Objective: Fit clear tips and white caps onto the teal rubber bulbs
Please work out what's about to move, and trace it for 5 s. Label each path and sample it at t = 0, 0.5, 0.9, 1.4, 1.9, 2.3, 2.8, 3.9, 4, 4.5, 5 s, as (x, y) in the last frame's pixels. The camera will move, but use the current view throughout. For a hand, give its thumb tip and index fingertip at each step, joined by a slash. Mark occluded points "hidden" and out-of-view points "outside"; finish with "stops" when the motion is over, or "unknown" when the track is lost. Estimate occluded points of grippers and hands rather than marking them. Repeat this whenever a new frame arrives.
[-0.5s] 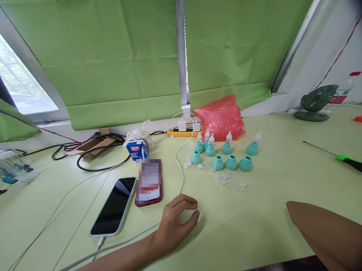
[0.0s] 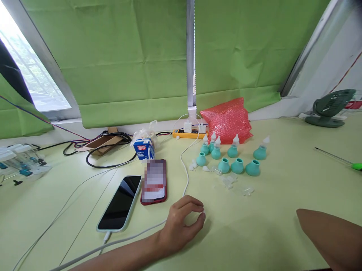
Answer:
clear plastic tip: (227, 183) (227, 183) (227, 183) (208, 187) (196, 203) (195, 202) (197, 202) (198, 205) (197, 203) (193, 201) (192, 203)
left hand: (202, 214)/(206, 216) (197, 205)/(199, 205) (198, 204)/(199, 202) (197, 204)/(201, 202) (197, 205)/(198, 200) (198, 203)/(200, 200) (197, 201)/(201, 194) (200, 213)/(204, 199) (201, 214)/(203, 197) (201, 205)/(200, 193) (204, 209)/(201, 200)

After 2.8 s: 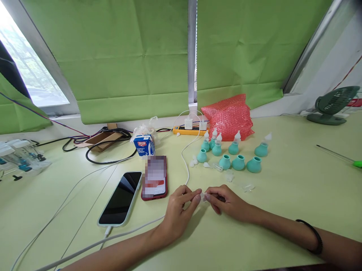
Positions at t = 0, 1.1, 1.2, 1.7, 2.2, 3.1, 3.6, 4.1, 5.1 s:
teal rubber bulb: (225, 162) (225, 162) (225, 162) (225, 162) (225, 162) (225, 162) (225, 162) (223, 159) (216, 200)
clear plastic tip: (203, 196) (204, 199) (203, 197) (199, 195) (198, 197) (198, 197) (193, 193) (192, 189) (203, 199)
left hand: (199, 196)/(203, 190) (202, 208)/(206, 195) (203, 209)/(205, 193) (203, 201)/(202, 189) (206, 204)/(203, 195) (205, 204)/(202, 198) (197, 197)/(199, 189) (196, 192)/(193, 185) (204, 204)/(202, 197)
right hand: (205, 198)/(207, 207) (206, 193)/(212, 206) (207, 193)/(211, 206) (206, 198)/(199, 191) (207, 203)/(200, 195) (206, 204)/(198, 195) (225, 161)/(225, 148) (225, 163)/(227, 158) (214, 199)/(209, 199)

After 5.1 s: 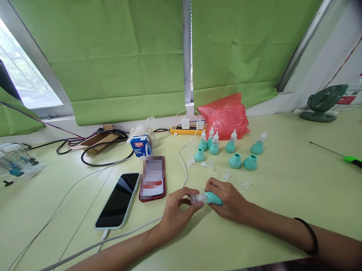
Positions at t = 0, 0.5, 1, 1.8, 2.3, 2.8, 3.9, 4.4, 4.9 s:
teal rubber bulb: (214, 199) (213, 200) (214, 205) (221, 215) (226, 224) (208, 193) (188, 203) (188, 204) (189, 209)
clear plastic tip: (199, 199) (199, 199) (201, 206) (213, 224) (217, 232) (198, 206) (198, 195) (198, 197) (199, 201)
white cone cap: (204, 164) (204, 164) (204, 164) (204, 164) (204, 164) (204, 164) (208, 174) (207, 193) (204, 198)
left hand: (202, 203)/(200, 196) (203, 204)/(201, 199) (203, 212)/(204, 206) (207, 228)/(216, 222) (217, 245)/(224, 248) (204, 210)/(202, 203) (198, 200)/(197, 191) (201, 202)/(201, 193) (202, 205)/(204, 197)
right hand: (211, 198)/(207, 198) (212, 197)/(209, 199) (212, 207)/(212, 209) (224, 234)/(223, 225) (233, 255)/(231, 239) (212, 196)/(203, 185) (209, 175)/(210, 176) (209, 197)/(205, 193) (208, 201)/(209, 201)

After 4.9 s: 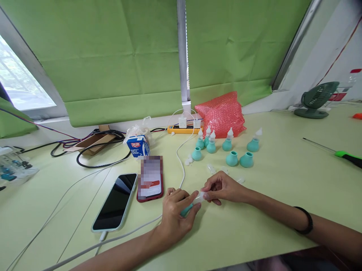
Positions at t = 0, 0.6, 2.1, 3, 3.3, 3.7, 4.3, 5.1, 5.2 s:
teal rubber bulb: (186, 209) (189, 203) (215, 153) stops
clear plastic tip: (196, 199) (199, 194) (219, 145) stops
white cone cap: (201, 196) (204, 190) (220, 140) stops
clear plastic tip: (211, 169) (211, 169) hidden hidden hidden (212, 167) (192, 192) (191, 196) (192, 197)
white cone cap: hidden hidden hidden (197, 165) (204, 170) stops
left hand: (199, 203)/(201, 195) (197, 202)/(199, 187) (206, 224)/(212, 214) (205, 224)/(211, 214) (205, 224)/(211, 214) (205, 223)/(212, 211) (195, 197)/(195, 187) (196, 197)/(195, 193) (196, 198)/(195, 197)
right hand: (205, 199)/(206, 199) (203, 188)/(210, 187) (190, 173)/(184, 165) (196, 165)/(196, 168) (206, 165)/(205, 166) (216, 172)/(209, 171) (196, 186)/(197, 189) (200, 166)/(206, 173) (200, 167)/(205, 172)

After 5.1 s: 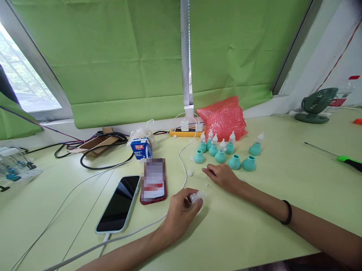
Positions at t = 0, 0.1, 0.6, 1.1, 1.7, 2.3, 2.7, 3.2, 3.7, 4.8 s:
right hand: (203, 169)/(209, 176) (203, 170)/(207, 175) (203, 170)/(210, 179) (206, 188)/(204, 189) (204, 198)/(198, 195) (202, 197)/(195, 193) (200, 200)/(194, 191) (200, 199)/(196, 189) (201, 200)/(195, 191) (203, 154)/(197, 155)

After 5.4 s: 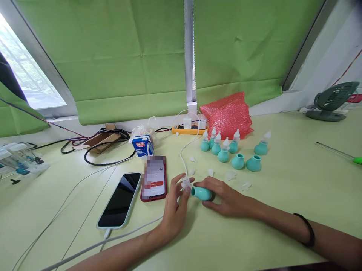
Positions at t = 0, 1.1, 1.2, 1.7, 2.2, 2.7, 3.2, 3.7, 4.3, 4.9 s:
teal rubber bulb: (202, 193) (214, 193) (213, 199) (207, 190) (210, 186) (207, 199) (210, 189) (208, 194) (213, 191) (214, 199)
clear plastic tip: (186, 183) (197, 192) (199, 199) (196, 195) (194, 192) (192, 189) (188, 186) (192, 187) (200, 196) (199, 201)
left hand: (188, 188)/(185, 177) (196, 195)/(197, 196) (197, 195)/(197, 209) outside/(234, 253) (196, 208)/(206, 201) (194, 195)/(196, 180) (193, 188)/(194, 183) (192, 191)/(190, 181) (204, 198)/(202, 196) (203, 206)/(198, 204)
right hand: (206, 204)/(195, 188) (209, 195)/(206, 190) (209, 200)/(204, 195) (205, 193)/(203, 189) (203, 190)/(204, 185) (197, 209)/(196, 201) (198, 195)/(205, 196) (203, 197)/(204, 196) (213, 191)/(209, 190) (213, 200)/(211, 200)

